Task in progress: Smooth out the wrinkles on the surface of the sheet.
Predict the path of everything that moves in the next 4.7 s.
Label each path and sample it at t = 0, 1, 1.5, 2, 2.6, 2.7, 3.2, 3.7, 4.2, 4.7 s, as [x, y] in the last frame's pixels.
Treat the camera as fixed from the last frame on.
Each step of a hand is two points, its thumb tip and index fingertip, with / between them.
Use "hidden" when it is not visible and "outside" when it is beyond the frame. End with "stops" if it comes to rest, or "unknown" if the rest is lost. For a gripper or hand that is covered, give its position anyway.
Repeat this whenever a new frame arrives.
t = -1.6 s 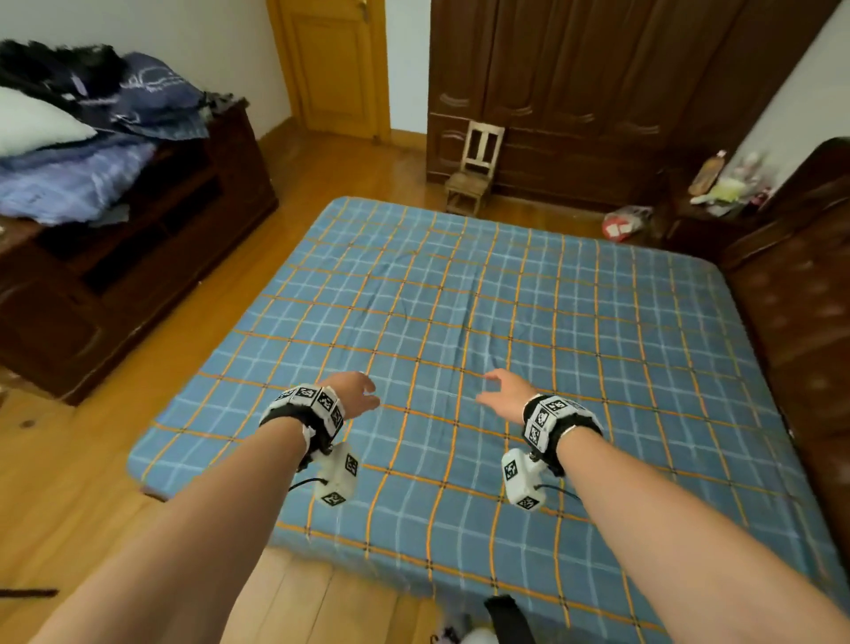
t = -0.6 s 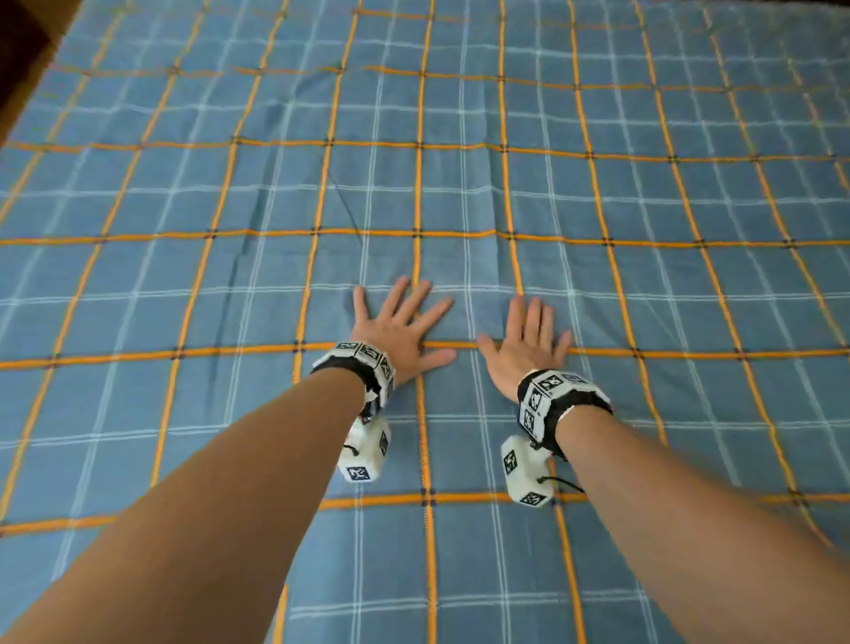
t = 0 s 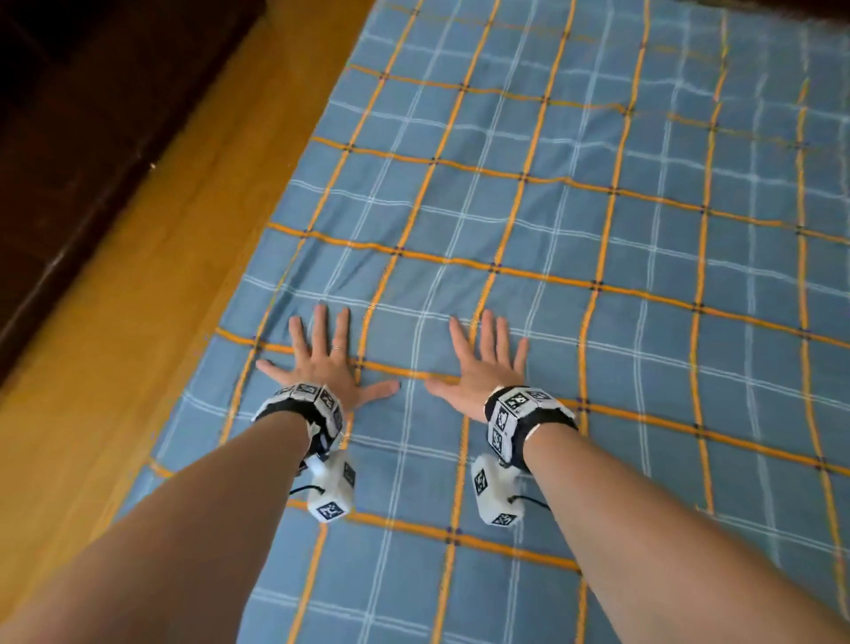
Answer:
blue plaid bed sheet: [571, 292] [517, 328] [468, 256] [538, 209] [541, 109] [549, 104] [518, 56] [547, 17] [545, 15] [683, 298]
left hand: [405, 380]/[347, 310] [284, 339]/[276, 262] [213, 207]/[183, 201] [352, 116]/[325, 114] [348, 65]/[326, 94] [369, 41]/[336, 69] [367, 16]/[347, 15] outside outside outside
right hand: [428, 381]/[456, 320] [365, 374]/[414, 305] [234, 305]/[279, 271] [426, 207]/[483, 222] [395, 64]/[424, 58] [423, 75]/[456, 71] [427, 20]/[470, 24] outside outside outside

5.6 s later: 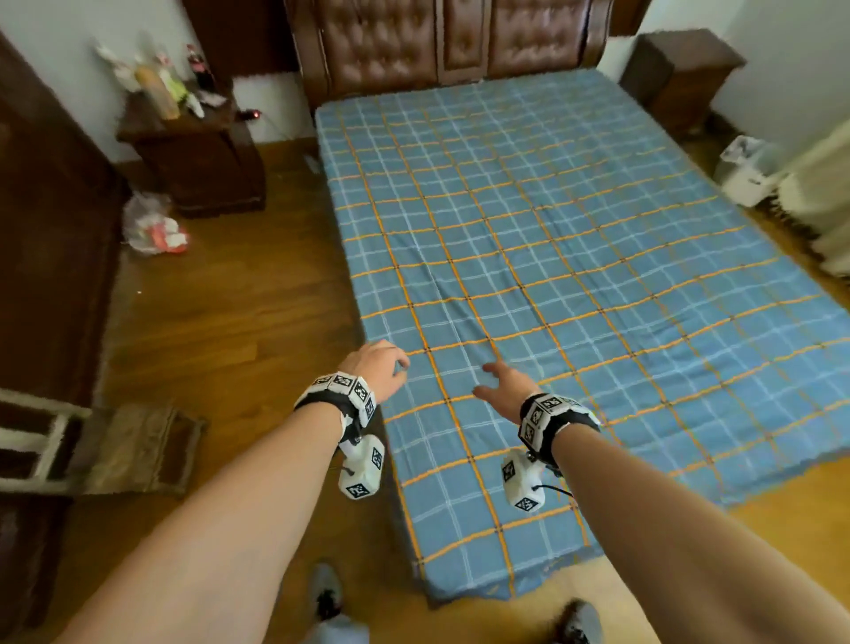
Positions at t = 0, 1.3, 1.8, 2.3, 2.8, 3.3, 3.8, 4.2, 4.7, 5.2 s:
blue plaid bed sheet: [545, 279] [501, 348] [487, 363] [479, 370] [485, 374] [496, 381] [475, 375] [470, 364] [462, 376] [470, 367]
left hand: [405, 370]/[409, 362] [402, 365]/[406, 358] [385, 379]/[385, 378] [408, 435]/[410, 433] [421, 489]/[430, 481] [416, 511]/[419, 502] [393, 452]/[397, 446] [393, 453]/[396, 443] [373, 377]/[377, 375] [382, 377]/[386, 370]
right hand: [472, 390]/[484, 368] [421, 379]/[430, 381] [406, 406]/[407, 407] [419, 462]/[423, 464] [432, 534]/[451, 534] [430, 554]/[443, 558] [410, 505]/[413, 503] [393, 472]/[409, 468] [384, 420]/[383, 415] [397, 407]/[408, 406]

